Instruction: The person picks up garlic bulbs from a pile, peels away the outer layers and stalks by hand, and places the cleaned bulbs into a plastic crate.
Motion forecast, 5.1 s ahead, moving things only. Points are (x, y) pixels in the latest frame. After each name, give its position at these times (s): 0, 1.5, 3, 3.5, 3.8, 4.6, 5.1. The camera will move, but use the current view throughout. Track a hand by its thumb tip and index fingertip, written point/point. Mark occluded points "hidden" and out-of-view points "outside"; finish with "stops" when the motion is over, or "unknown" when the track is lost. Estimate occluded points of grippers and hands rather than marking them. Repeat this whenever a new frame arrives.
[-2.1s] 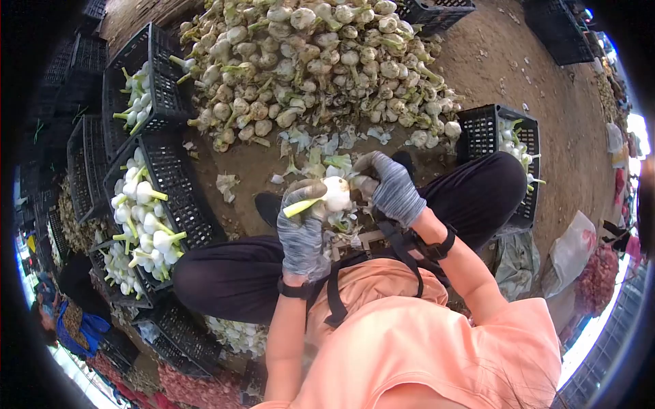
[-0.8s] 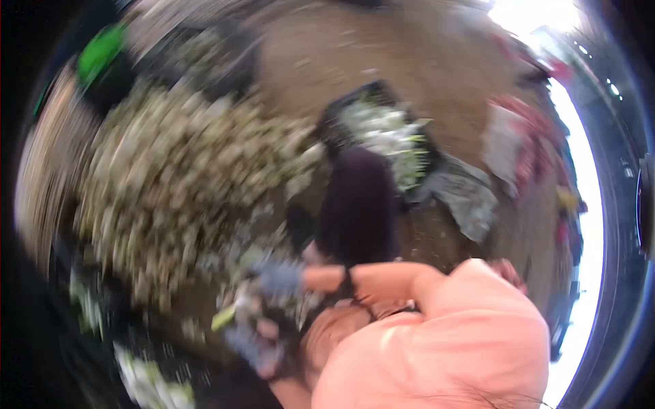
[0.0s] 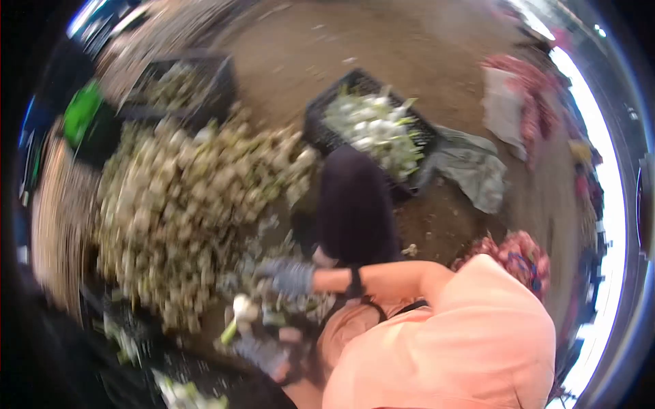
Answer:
white garlic bulb with green stalk: (244, 309) (238, 322) hidden hidden hidden hidden hidden
small garlic bulb with thin stalk: hidden hidden (185, 263) (202, 318) (212, 318) (219, 319) (233, 321)
left hand: (239, 319)/(242, 307) (233, 336)/(225, 330) (195, 307)/(182, 304) (199, 332)/(196, 309) (227, 321)/(200, 316) (221, 333)/(213, 311) (211, 319)/(235, 306)
right hand: (265, 291)/(252, 275) (246, 306)/(241, 301) (186, 258)/(181, 251) (200, 303)/(202, 298) (207, 310)/(206, 304) (221, 307)/(220, 302) (242, 313)/(232, 305)

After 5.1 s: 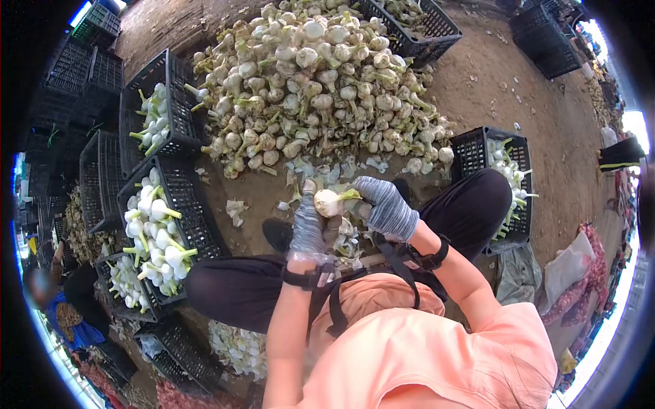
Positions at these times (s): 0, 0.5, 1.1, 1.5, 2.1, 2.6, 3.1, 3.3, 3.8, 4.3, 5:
small garlic bulb with thin stalk: (329, 202) (337, 199) (341, 202) (341, 206) (337, 207) (340, 208) (341, 206) (341, 204) (344, 210) (345, 208) (349, 212)
left hand: (307, 181)/(335, 193) (333, 203)/(338, 183) (329, 201)/(334, 189) (326, 202)/(337, 191) (341, 218)/(330, 193) (338, 218)/(335, 194) (342, 214)/(336, 190) (350, 215)/(332, 193) (336, 217)/(342, 194) (333, 214)/(336, 194) (346, 227)/(339, 197)
right hand: (352, 205)/(352, 190) (360, 192)/(354, 186) (354, 195)/(352, 184) (361, 198)/(353, 194) (369, 190)/(368, 182) (373, 181)/(370, 173) (364, 194)/(356, 192) (357, 207)/(356, 192) (373, 193)/(367, 181) (363, 199)/(358, 194) (365, 197)/(358, 192)

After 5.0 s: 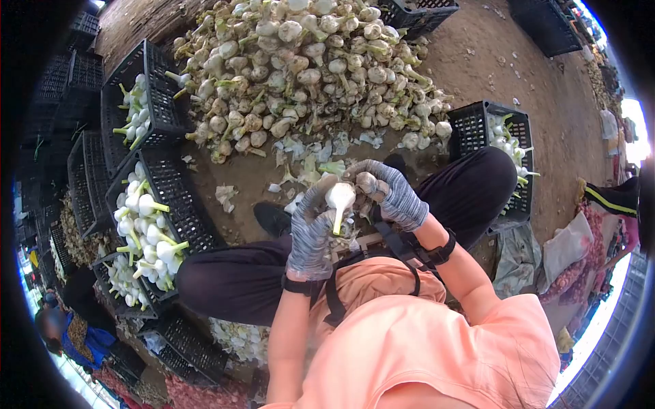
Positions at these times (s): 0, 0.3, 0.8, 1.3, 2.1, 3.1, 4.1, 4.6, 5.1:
small garlic bulb with thin stalk: (341, 197) (342, 206) (340, 205) (346, 194) (328, 185) (451, 126) hidden hidden hidden
large garlic bulb with thick stalk: hidden hidden hidden hidden hidden hidden (381, 117) (348, 166) (342, 179)
left hand: (338, 215)/(330, 181) (339, 218)/(330, 181) (334, 212)/(329, 181) (339, 205)/(340, 182) (317, 179)/(325, 170) (350, 174)/(348, 166) (337, 170)/(328, 156) (364, 187)/(339, 150) (325, 182)/(342, 174)
right hand: (359, 180)/(351, 174) (355, 183)/(350, 184) (353, 195)/(351, 185) (351, 178)/(351, 175) (364, 212)/(360, 204) (465, 125)/(453, 121) (390, 113)/(397, 115) (363, 155)/(358, 150) (365, 176)/(359, 166)

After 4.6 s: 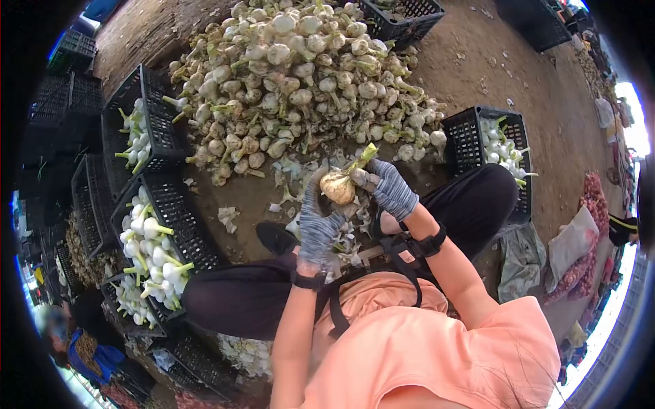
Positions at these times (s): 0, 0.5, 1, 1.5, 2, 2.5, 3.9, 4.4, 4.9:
large garlic bulb with thick stalk: (339, 186) (334, 199) (332, 206) (310, 208) (322, 209) (321, 208) (316, 210) (310, 193) (306, 200)
left hand: (356, 206)/(329, 172) (317, 204)/(334, 194) (312, 200)/(322, 182) (302, 215)/(316, 201) (341, 228)/(314, 191) (282, 205)/(319, 213) (288, 205)/(295, 196) (284, 197)/(290, 195) (288, 199)/(285, 196)
right hand: (353, 174)/(349, 170) (356, 195)/(350, 185) (355, 202)/(352, 192) (355, 214)/(347, 193) (335, 201)/(330, 189) (345, 217)/(338, 195) (337, 214)/(324, 182) (382, 215)/(359, 204) (335, 200)/(338, 179)

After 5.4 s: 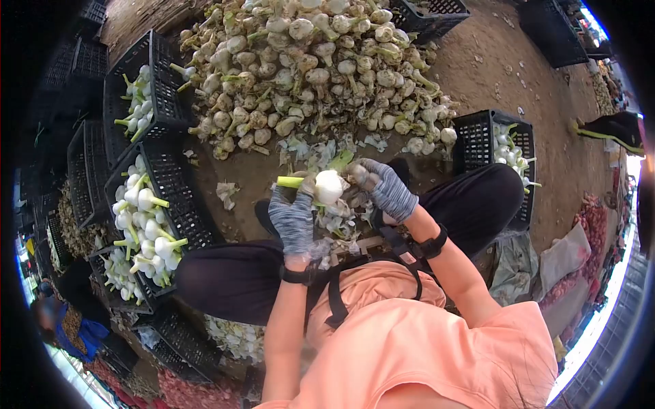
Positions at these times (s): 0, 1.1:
large garlic bulb with thick stalk: (327, 186) (126, 88)
left hand: (309, 179)/(305, 174) (102, 132)/(120, 115)
right hand: (351, 179)/(348, 173) (376, 143)/(381, 142)

